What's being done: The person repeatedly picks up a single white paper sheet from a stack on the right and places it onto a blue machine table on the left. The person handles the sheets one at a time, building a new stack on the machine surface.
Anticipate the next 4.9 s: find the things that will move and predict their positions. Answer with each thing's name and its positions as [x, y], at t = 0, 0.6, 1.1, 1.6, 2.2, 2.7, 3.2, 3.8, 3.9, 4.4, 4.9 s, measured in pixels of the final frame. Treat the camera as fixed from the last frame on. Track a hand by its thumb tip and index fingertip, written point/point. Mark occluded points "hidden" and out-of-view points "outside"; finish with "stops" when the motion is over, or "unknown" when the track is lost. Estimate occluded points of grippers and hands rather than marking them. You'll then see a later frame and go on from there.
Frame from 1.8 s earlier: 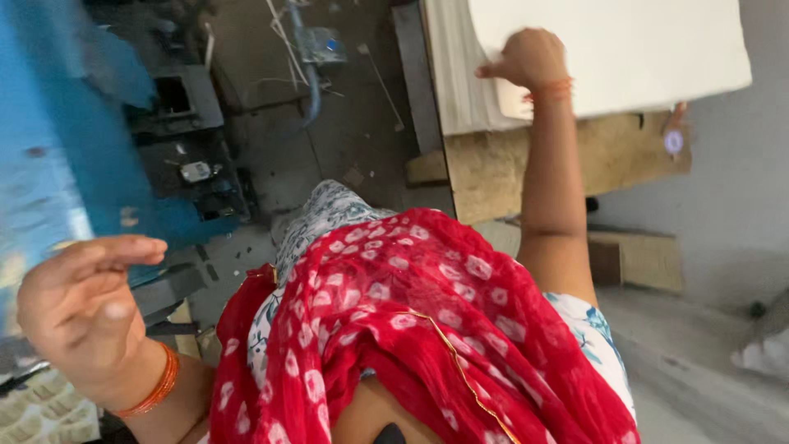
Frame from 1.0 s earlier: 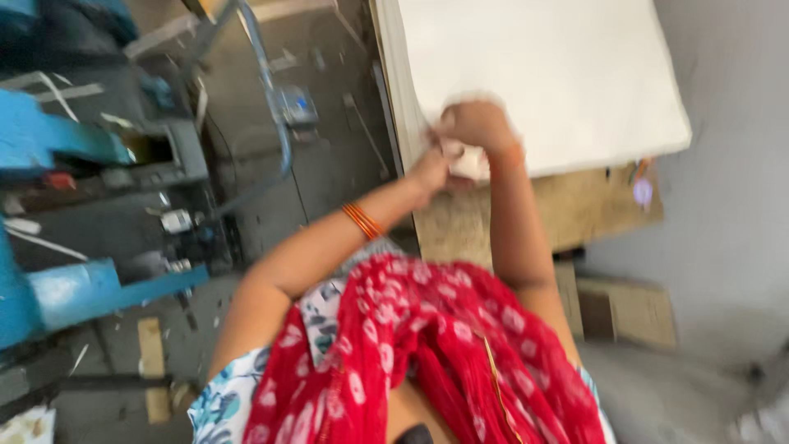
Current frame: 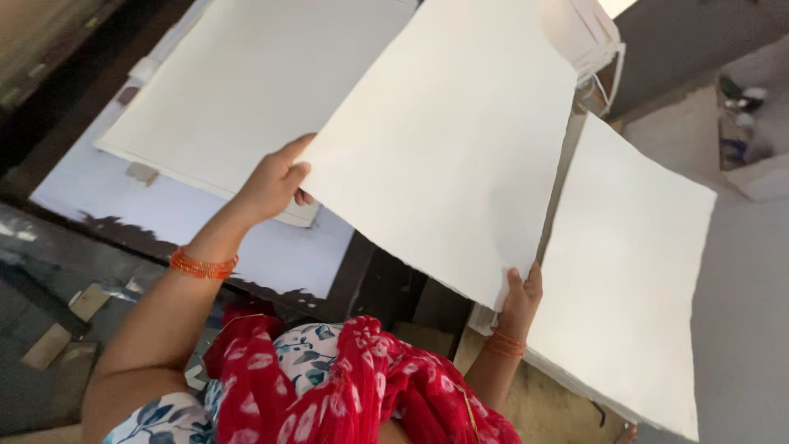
white paper sheet: [450, 136] [242, 63] [243, 38] stops
white paper sheet: [623, 265] [623, 265] [623, 265] [633, 261] [640, 267] [637, 259] [610, 247] [594, 248] [594, 252] [613, 265] [613, 261]
left hand: [307, 165]/[324, 137] [156, 150]/[143, 154] [111, 190]/[86, 184] unknown
right hand: [512, 272]/[524, 258] [374, 214]/[381, 197] [523, 247]/[537, 245] [537, 294]/[552, 303] [526, 289]/[533, 295] [513, 280]/[518, 289] [501, 270]/[507, 281] [499, 267]/[505, 283] [497, 267]/[504, 285] [496, 271]/[509, 293] [501, 274]/[508, 287]

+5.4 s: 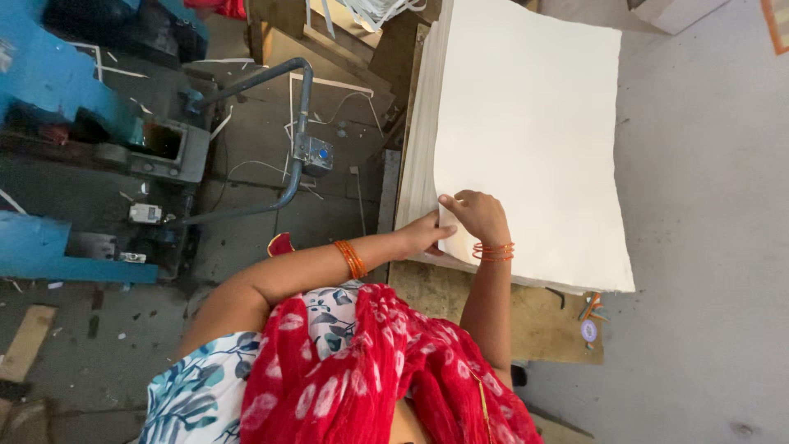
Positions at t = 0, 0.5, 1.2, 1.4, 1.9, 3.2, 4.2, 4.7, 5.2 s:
white paper sheet: [530, 136] [479, 163] [355, 23] outside [176, 46] hidden hidden outside outside
white paper sheet: hidden [569, 139] [569, 139] [569, 139] [569, 139] [533, 194] [498, 115] [434, 115] outside
left hand: [450, 227]/[453, 217] [368, 217]/[377, 207] [198, 60]/[203, 56] [78, 101]/[70, 116] [31, 178]/[16, 191] [175, 180]/[176, 157] [399, 207]/[406, 192] [327, 149]/[338, 118] [45, 100]/[46, 99]
right hand: [447, 194]/[459, 202] [557, 292]/[554, 289] [456, 172]/[463, 157] [359, 150]/[362, 134] [310, 192]/[308, 175] [464, 206]/[475, 211] [550, 235]/[563, 235] [500, 236]/[508, 221] [361, 139]/[362, 118]

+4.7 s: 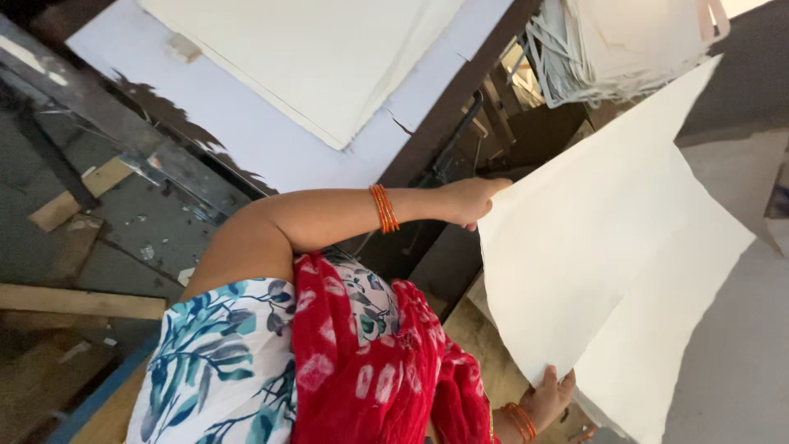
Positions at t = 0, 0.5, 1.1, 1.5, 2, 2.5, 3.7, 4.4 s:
white paper sheet: [579, 234] [487, 34] [425, 40] outside outside outside outside hidden
white paper sheet: [666, 314] [666, 314] [666, 314] [696, 324] [745, 349] outside [672, 321] [664, 307]
left hand: [484, 204]/[508, 185] [321, 28]/[319, 27] [243, 38]/[229, 29] outside [371, 233]/[425, 185] [514, 317]/[519, 307] [515, 317]/[517, 296] [514, 316]/[519, 296]
right hand: [556, 369]/[570, 360] [505, 209]/[517, 193] [526, 223]/[527, 212] [563, 308]/[568, 325] [561, 311]/[569, 316] [552, 300]/[554, 306] [527, 284]/[532, 292] [533, 281]/[533, 293]

